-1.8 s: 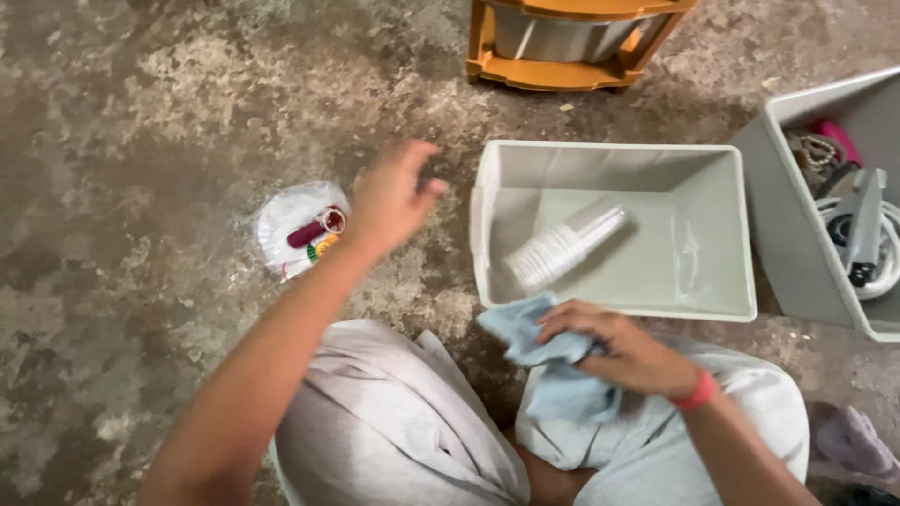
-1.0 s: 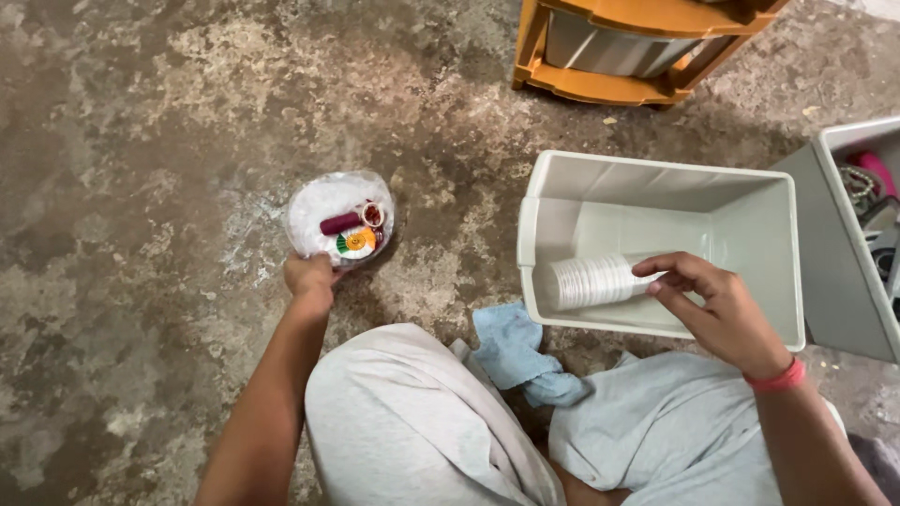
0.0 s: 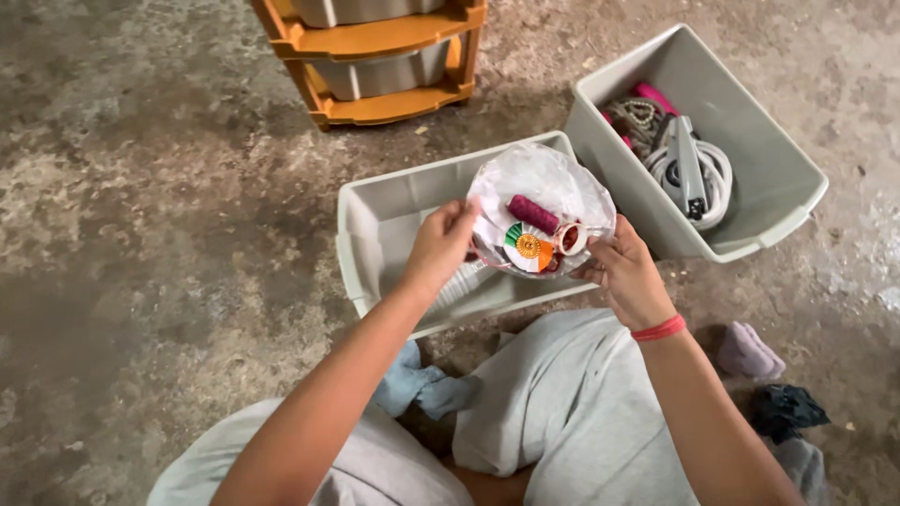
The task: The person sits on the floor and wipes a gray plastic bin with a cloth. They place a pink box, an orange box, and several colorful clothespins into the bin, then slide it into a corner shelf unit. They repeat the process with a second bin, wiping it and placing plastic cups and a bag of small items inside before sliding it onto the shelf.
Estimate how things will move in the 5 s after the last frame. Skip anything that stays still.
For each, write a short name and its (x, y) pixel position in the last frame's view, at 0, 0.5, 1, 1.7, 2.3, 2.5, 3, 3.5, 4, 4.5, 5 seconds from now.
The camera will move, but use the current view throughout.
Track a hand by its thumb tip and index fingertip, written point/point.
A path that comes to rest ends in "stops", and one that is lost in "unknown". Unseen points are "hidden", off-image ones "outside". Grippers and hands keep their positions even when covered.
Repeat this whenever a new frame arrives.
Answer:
clear bag of plates with small items: (541, 211) (609, 193) (525, 217) (496, 222) (481, 236) (439, 231) (424, 237) hidden hidden hidden hidden
stack of clear plastic cups: (461, 284) (477, 249) (435, 233) (430, 247) (427, 251) (425, 252) (429, 261) stops
gray plastic bin: (457, 239) (457, 239) (457, 239) (457, 239) (457, 239) (457, 239) (478, 236) (496, 242) (426, 119) hidden hidden
left hand: (477, 204)/(479, 223) (476, 286)/(450, 223) (450, 254)/(423, 210) (423, 248)/(417, 216) (418, 253)/(415, 225) (413, 249)/(409, 223) (392, 238)/(363, 201) (387, 266)/(388, 262) (239, 261)/(257, 262) unknown
right hand: (591, 237)/(585, 211) (630, 239)/(631, 212) (576, 236)/(579, 217) (535, 243)/(533, 225) (477, 299)/(473, 293) (487, 263)/(487, 261) (507, 266)/(506, 252) (540, 283)/(539, 274) (523, 400)/(675, 146) unknown

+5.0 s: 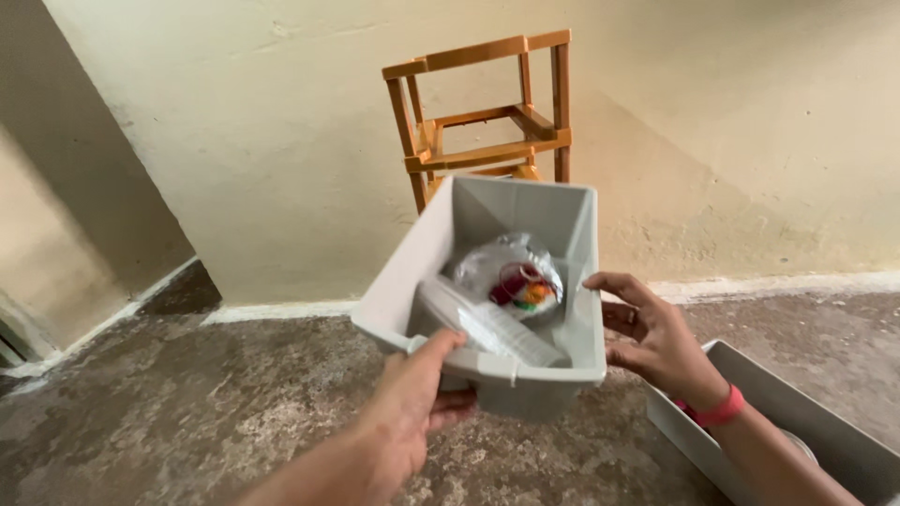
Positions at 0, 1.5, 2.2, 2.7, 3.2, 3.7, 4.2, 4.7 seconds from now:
gray plastic bin: (489, 292) (496, 214) (501, 209) (494, 193) (497, 182) (497, 182) (497, 182) hidden
gray plastic bin with cables and accessories: (780, 436) (780, 436) (780, 436) (780, 436) (780, 436) (776, 430) (672, 446) (575, 468)
left hand: (456, 334)/(457, 354) (479, 210)/(482, 226) (475, 212)/(482, 217) (482, 189)/(473, 191) (570, 312)/(570, 280) outside/(741, 469) (609, 498)/(625, 466) outside
right hand: (587, 347)/(582, 280) (572, 222)/(565, 223) (582, 201)/(573, 189) (535, 233)/(538, 202) (608, 335)/(616, 291) (732, 469)/(728, 457) outside outside

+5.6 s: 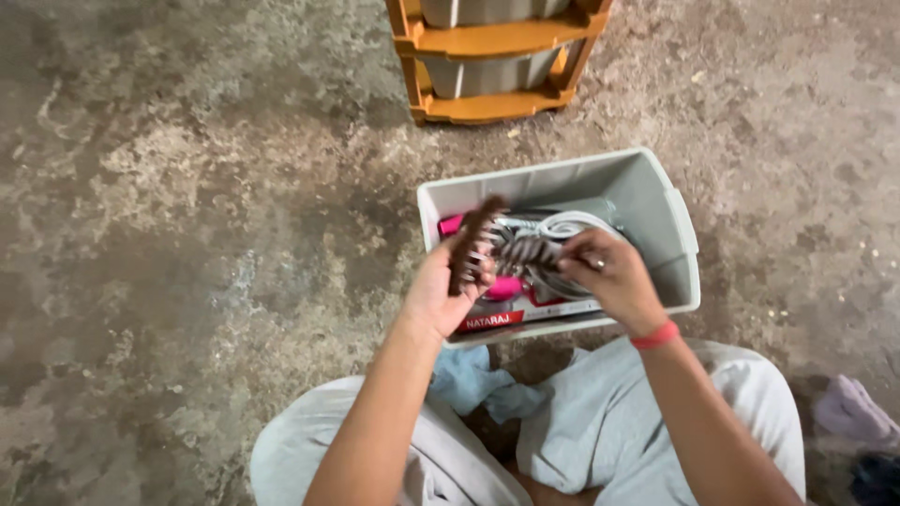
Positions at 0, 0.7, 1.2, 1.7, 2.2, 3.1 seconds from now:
brown hair claw clip: (474, 246) (531, 237) (531, 253) (534, 260) (530, 260) (499, 248)
brown hair claw clip: (534, 254) (575, 232) (581, 262) (563, 257) (567, 251) (571, 240)
left hand: (464, 230)/(479, 234) (512, 244)/(521, 230) (511, 244)/(525, 233) (519, 240)/(537, 240) (522, 258)/(531, 247) (503, 243)/(516, 229)
right hand: (562, 264)/(562, 251) (592, 254)/(582, 238) (605, 241)/(591, 221) (575, 250)/(575, 237) (587, 241)/(577, 224) (590, 250)/(574, 222)

